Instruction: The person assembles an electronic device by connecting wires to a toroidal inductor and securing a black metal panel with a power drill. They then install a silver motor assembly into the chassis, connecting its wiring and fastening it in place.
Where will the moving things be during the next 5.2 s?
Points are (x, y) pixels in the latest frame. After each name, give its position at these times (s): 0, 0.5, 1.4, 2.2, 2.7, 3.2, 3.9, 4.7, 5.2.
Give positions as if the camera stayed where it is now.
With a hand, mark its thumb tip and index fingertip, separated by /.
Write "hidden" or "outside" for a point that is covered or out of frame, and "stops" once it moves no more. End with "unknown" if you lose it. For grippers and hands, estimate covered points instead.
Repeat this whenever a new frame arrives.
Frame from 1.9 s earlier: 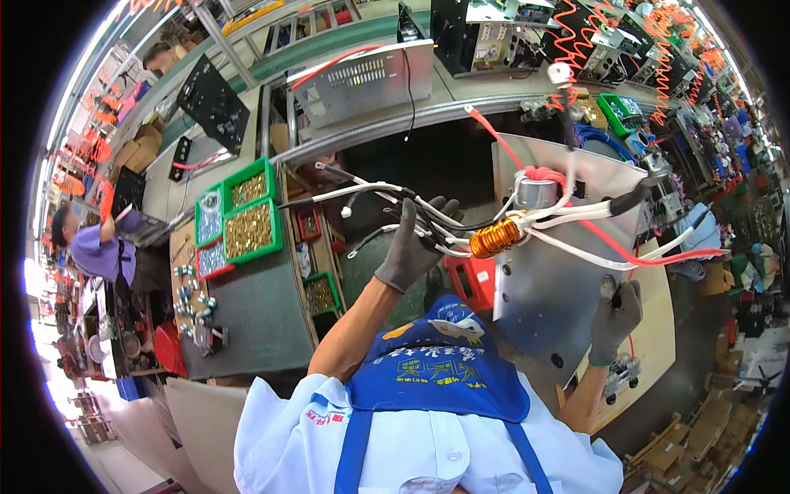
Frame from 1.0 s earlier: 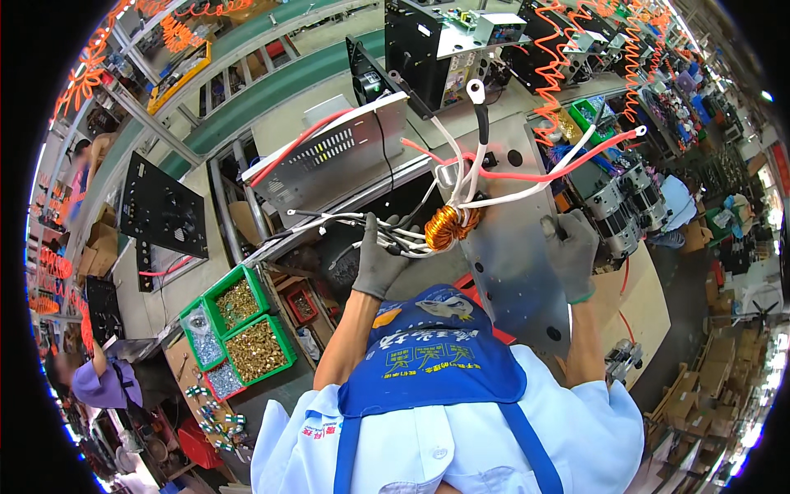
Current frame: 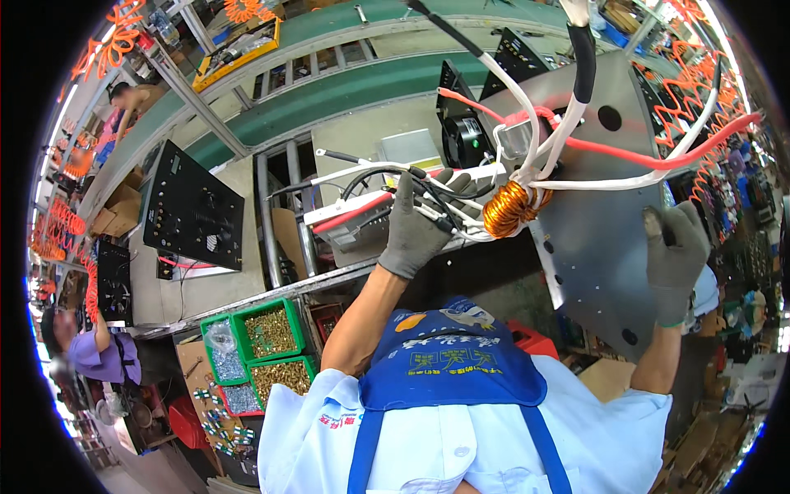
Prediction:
metal plate with copper toroidal inductor and wires: (580, 198) (521, 38) (312, 109) (346, 145) (338, 123) (338, 120) (347, 126) (355, 134) (363, 146)
left hand: (399, 174)/(451, 170) (349, 90)/(389, 84) (285, 146)/(298, 135) (340, 188)/(348, 199) (346, 139)/(334, 143) (321, 123)/(325, 134) (344, 156)/(349, 174) (351, 164)/(346, 177) (360, 176)/(356, 193)
right hand: (647, 212)/(658, 213) (563, 4)/(582, 7) (320, 67)/(320, 65) (348, 111)/(346, 108) (347, 105)/(346, 104) (345, 107)/(346, 103) (344, 109)/(345, 105) (385, 103)/(391, 92) (396, 114)/(402, 103)

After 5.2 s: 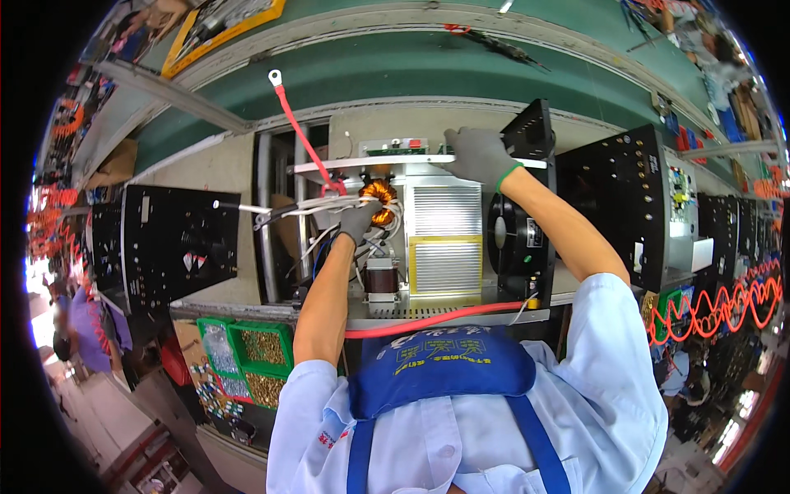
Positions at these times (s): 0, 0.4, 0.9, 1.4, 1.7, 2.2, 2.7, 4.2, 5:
metal plate with copper toroidal inductor and wires: (389, 177) (399, 176) (397, 166) (397, 175) (400, 172) (397, 166) (372, 177) (389, 202) (389, 202)
open chassis with black fan panel and heatsink: (438, 245) (448, 242) (439, 228) (447, 250) (447, 236) (446, 242) (425, 241) (394, 270) (394, 270)
left hand: (380, 203)/(371, 214) (375, 202)/(371, 211) (401, 225)/(388, 221) (367, 309)/(361, 302) (358, 305)/(358, 306) (359, 303)/(359, 306) (356, 301)/(353, 304) (280, 333)/(275, 329) (254, 347)/(253, 349)
right hand: (443, 165)/(456, 141) (541, 149)/(554, 130) (538, 139)/(548, 133) (525, 167)/(547, 141) (467, 162)/(486, 148) (466, 157)/(486, 149) (471, 155)/(493, 148) (547, 322)/(552, 317) (565, 312)/(568, 313)

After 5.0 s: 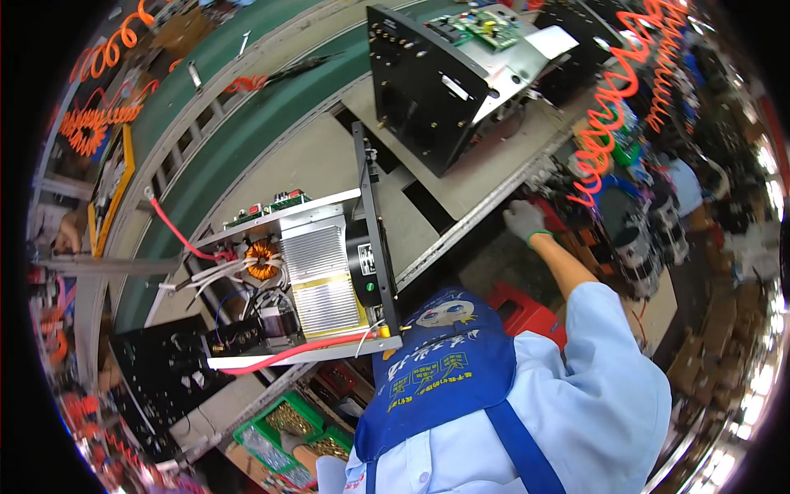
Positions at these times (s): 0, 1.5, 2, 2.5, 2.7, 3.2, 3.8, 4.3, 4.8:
open chassis with black fan panel and heatsink: (315, 282) (315, 282) (315, 282) (323, 271) (320, 269) (340, 264) (338, 265) (338, 272) (341, 278)
silver pneumatic screwdriver: hidden (473, 206) (454, 201) (444, 197) (445, 196) (439, 191) (440, 190) (439, 186) (435, 183)
left hand: (285, 427)/(287, 429) (405, 195)/(414, 198) (389, 196)/(387, 203) (340, 229)/(345, 235) (353, 256)/(351, 268) (329, 180)/(322, 189) (339, 178)/(333, 193) stops
right hand: (508, 211)/(514, 211) (498, 226)/(485, 209) (483, 223)/(472, 219) (464, 213)/(460, 201) (465, 213)/(463, 201) (460, 208)/(456, 194) (460, 204)/(454, 185) (462, 199)/(454, 183) (454, 193)/(452, 178)

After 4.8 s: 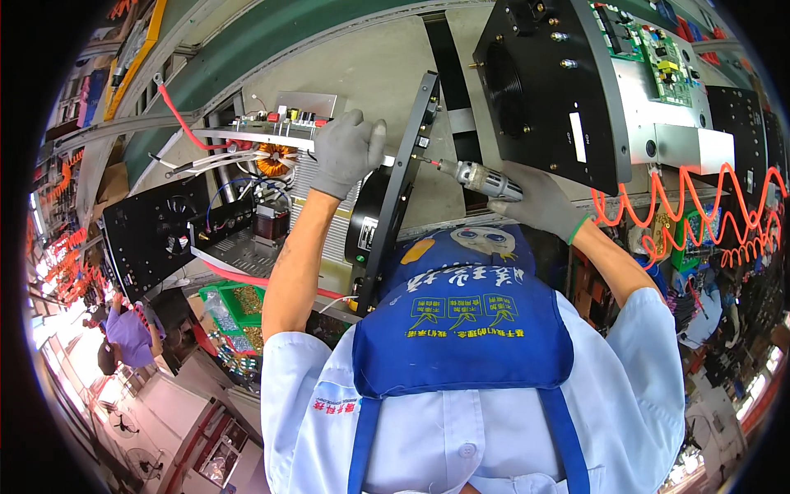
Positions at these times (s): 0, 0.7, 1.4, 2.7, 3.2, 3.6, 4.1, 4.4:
metal plate with copper toroidal inductor and wires: (286, 147) (290, 151) (306, 152) (306, 152) (300, 166) (314, 163) (308, 160) (303, 165)
open chassis with black fan panel and heatsink: (339, 222) (341, 220) (324, 209) (324, 209) (339, 207) (375, 212) (359, 213) (354, 218)
silver pneumatic screwdriver: (485, 180) (500, 201) (496, 223) (480, 191) (478, 203) (466, 190) stops
left hand: (383, 126)/(367, 138) (366, 147)/(372, 132) (435, 177)/(433, 182) (391, 89)/(385, 95) (357, 143)/(357, 135) (389, 105)/(385, 96) (403, 206)/(386, 205) (399, 210)/(390, 209)
right hand: (497, 207)/(506, 185) (507, 233)/(516, 208) (502, 261)/(509, 229) (485, 218)/(494, 204) (473, 211)/(483, 201) (472, 208)/(478, 196) (471, 205)/(478, 191) (478, 205)/(485, 191)

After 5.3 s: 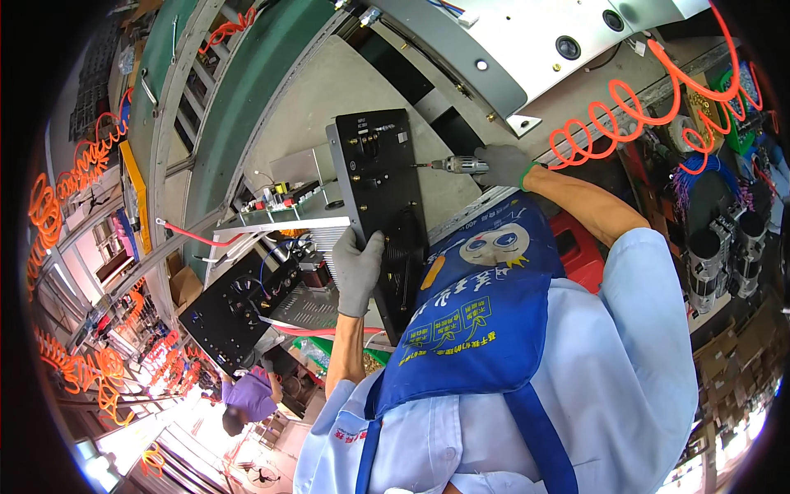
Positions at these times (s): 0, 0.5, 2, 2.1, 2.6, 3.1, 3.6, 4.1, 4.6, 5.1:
metal plate with copper toroidal inductor and wires: (291, 226) (290, 227) (270, 202) (260, 199) (265, 187) (270, 175) (264, 183) (281, 171) (268, 167) (265, 174)
open chassis with black fan panel and heatsink: (339, 253) (337, 251) (334, 222) (328, 233) (322, 231) (337, 218) (279, 279) (296, 239) (283, 230) (326, 179)
silver pneumatic screwdriver: (464, 164) (463, 165) (596, 185) (603, 170) hidden hidden hidden hidden hidden hidden
left hand: (378, 233)/(375, 234) (376, 234)/(373, 236) (325, 136)/(325, 131) (324, 132)/(324, 132) (298, 235)/(298, 230) (284, 156)/(296, 146) (235, 188)/(229, 189) (243, 201)/(235, 203) (240, 196)/(233, 202) (243, 192)/(230, 196)
right hand: (480, 180)/(483, 160) (478, 181)/(480, 161) (601, 196)/(617, 196) (596, 173)/(616, 171) (609, 145)/(612, 137) (489, 193)/(495, 175) (395, 262)/(390, 239) (384, 225)/(379, 214) (373, 166)/(372, 142) (538, 246)/(546, 238)

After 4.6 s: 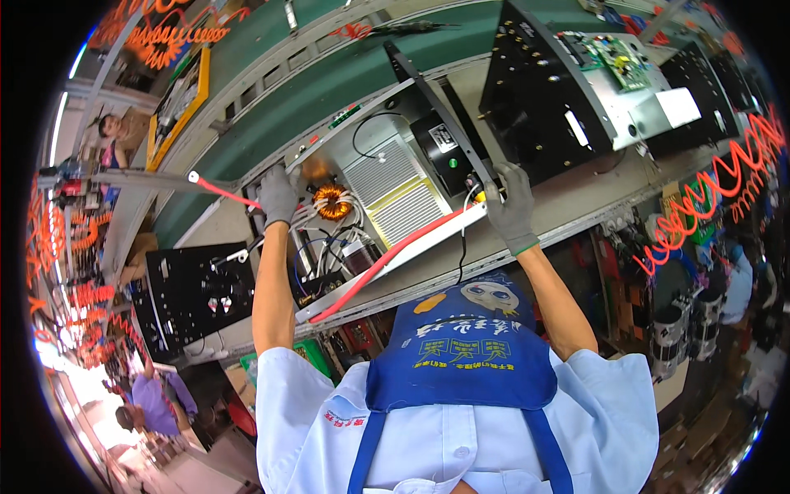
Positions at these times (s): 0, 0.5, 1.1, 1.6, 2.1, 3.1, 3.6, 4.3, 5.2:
metal plate with copper toroidal inductor and wires: (331, 161) (325, 166) (367, 175) (403, 176) (394, 172) (363, 169) (317, 177) (328, 167) (314, 178)
open chassis with black fan panel and heatsink: (389, 200) (392, 190) (429, 194) (443, 206) (432, 227) (425, 197) (392, 200) (394, 196) (376, 209)
left hand: (298, 168)/(282, 172) (302, 166)/(282, 165) (421, 188)/(405, 179) (447, 210)/(428, 200) (438, 216)/(422, 208) (477, 207)/(448, 196) (280, 216)/(254, 204) (291, 202)/(282, 190) (288, 194)/(283, 179)
right hand: (490, 184)/(500, 166) (556, 298)/(562, 293) (661, 252)/(659, 253) (661, 218)/(661, 216) (655, 218)/(654, 220) (672, 212)/(672, 213) (697, 279)/(700, 277) (373, 144)/(366, 140) (285, 230)/(283, 234)

